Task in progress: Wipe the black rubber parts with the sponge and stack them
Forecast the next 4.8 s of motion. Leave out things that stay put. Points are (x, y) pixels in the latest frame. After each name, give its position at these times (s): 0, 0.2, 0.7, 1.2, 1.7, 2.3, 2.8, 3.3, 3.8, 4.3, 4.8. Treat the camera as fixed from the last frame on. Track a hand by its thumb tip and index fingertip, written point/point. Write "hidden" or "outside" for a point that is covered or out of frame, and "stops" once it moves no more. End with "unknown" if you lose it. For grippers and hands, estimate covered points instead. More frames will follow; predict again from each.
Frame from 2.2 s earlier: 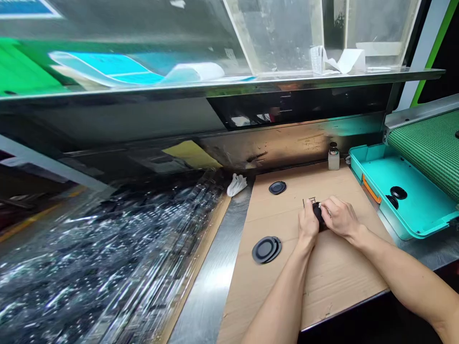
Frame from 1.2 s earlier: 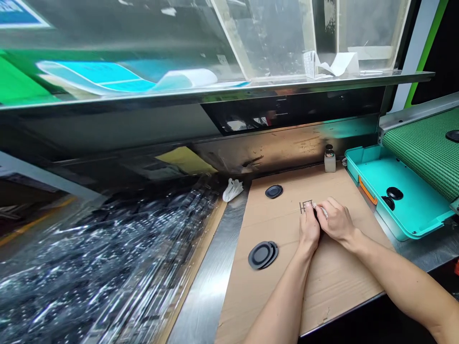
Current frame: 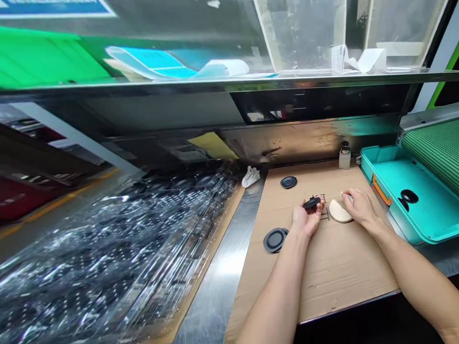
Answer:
round black rubber part: (311, 204) (314, 203) (329, 210) (332, 208) (328, 205) (325, 203) (324, 207) (330, 211) (329, 208) (328, 209) (319, 204)
small twisted white cloth: (347, 197) (346, 190) (340, 203) (350, 191) (352, 142) (345, 167) (337, 198) hidden hidden hidden (345, 199)
left hand: (306, 200)/(318, 194) (307, 198)/(320, 194) (322, 193)/(335, 203) (324, 192)/(337, 202) (318, 189)/(334, 197) (311, 187)/(331, 194) (313, 189)/(331, 201) (321, 193)/(332, 210) (323, 193)/(331, 212) (324, 193)/(332, 211) (311, 194)/(326, 198)
right hand: (345, 195)/(343, 197) (347, 190)/(344, 192) (335, 201)/(332, 203) (347, 190)/(346, 192) (353, 141)/(354, 144) (349, 142)/(349, 145) (330, 196)/(330, 197) (332, 201)/(333, 204) (331, 201)/(332, 206) (332, 201)/(332, 205) (341, 197)/(340, 200)

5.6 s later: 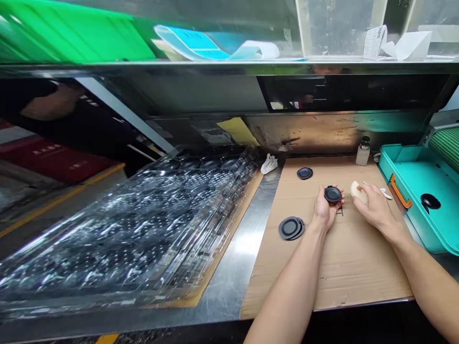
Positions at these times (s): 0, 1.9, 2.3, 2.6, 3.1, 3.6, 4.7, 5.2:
round black rubber part: (333, 195) hidden hidden (334, 199) (332, 196) (326, 193) (343, 203) (344, 196)
beige half-round sponge: (358, 192) hidden (322, 199) (343, 198) (352, 209) (357, 211) stops
small twisted white cloth: (385, 194) (385, 194) (385, 194) (385, 194) (385, 194) (358, 187) (357, 196) (364, 193)

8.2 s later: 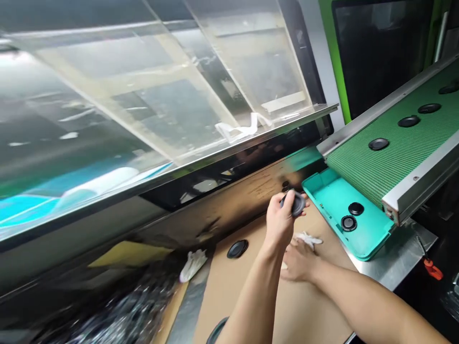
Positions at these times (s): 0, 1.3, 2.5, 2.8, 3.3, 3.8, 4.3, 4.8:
round black rubber part: (296, 204) (275, 255) (275, 253) (276, 253) (274, 256) (265, 257) (271, 251) (270, 254)
beige half-round sponge: hidden (253, 251) (240, 283) (242, 263) (239, 270) (273, 269) stops
small twisted white cloth: (309, 240) (309, 240) (309, 240) (309, 240) (309, 240) (300, 229) (287, 240) (272, 253)
left hand: (295, 189)/(292, 197) (265, 248)/(273, 242) (268, 244)/(278, 242) (269, 245)/(275, 243) (267, 248)/(274, 243) (251, 256)/(262, 243) (264, 249)/(273, 239) (258, 250)/(265, 241)
right hand: (277, 269)/(280, 256) (279, 246)/(278, 238) (279, 253)/(277, 253) (278, 247)/(276, 241) (279, 246)/(278, 239) (304, 227)/(305, 227) (274, 259)/(271, 262) (283, 246)/(285, 249)

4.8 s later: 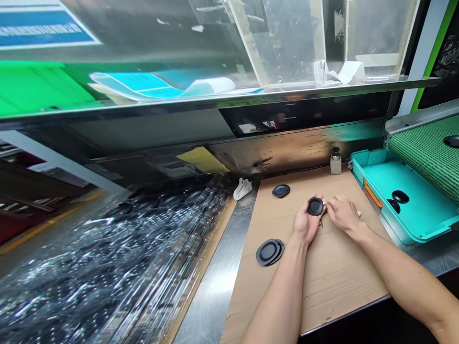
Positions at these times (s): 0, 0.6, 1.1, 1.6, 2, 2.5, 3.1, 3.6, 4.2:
round black rubber part: (315, 206) (313, 209) (323, 215) (323, 216) (324, 215) (324, 215) (313, 209) stops
left hand: (306, 200)/(314, 195) (307, 198)/(320, 202) (318, 197)/(328, 214) (319, 199)/(327, 214) (321, 199)/(328, 214) (320, 199)/(327, 213) (304, 198)/(319, 203) stops
right hand: (328, 205)/(327, 208) (327, 202)/(324, 205) (326, 207)/(326, 211) (325, 206)/(326, 211) (325, 207)/(326, 211) (324, 206)/(324, 211) (323, 206)/(321, 203) (319, 213)/(316, 214) (323, 216)/(321, 219)

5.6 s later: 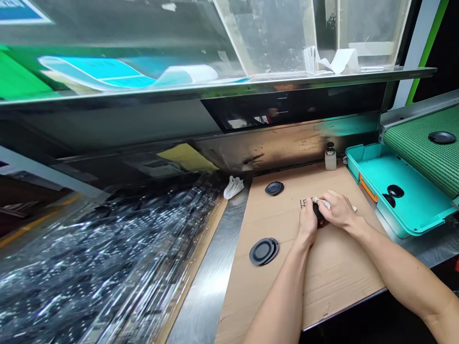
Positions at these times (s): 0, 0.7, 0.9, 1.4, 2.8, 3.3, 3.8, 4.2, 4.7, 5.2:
round black rubber part: (318, 212) (317, 210) (317, 211) (316, 210) (302, 204) (309, 197) (312, 198) (311, 206) (313, 206) (261, 241)
small twisted white cloth: (323, 203) (333, 191) (324, 201) (328, 199) (333, 196) (339, 195) (337, 193) (357, 200) stops
left hand: (310, 195)/(321, 210) (309, 195)/(324, 203) (308, 194)/(324, 207) (305, 194)/(322, 205) (292, 197)/(308, 193) (323, 199)/(297, 184) (324, 199)/(307, 185) (311, 202)/(301, 197) (323, 210)/(312, 197) (276, 241)/(265, 216)
right hand: (320, 201)/(319, 203) (325, 191)/(324, 192) (320, 201)/(319, 202) (324, 199)/(323, 202) (330, 194)/(329, 197) (338, 194)/(339, 195) (336, 191)/(337, 193) (322, 210)/(330, 209) (328, 200)/(332, 197) (327, 200)/(330, 201)

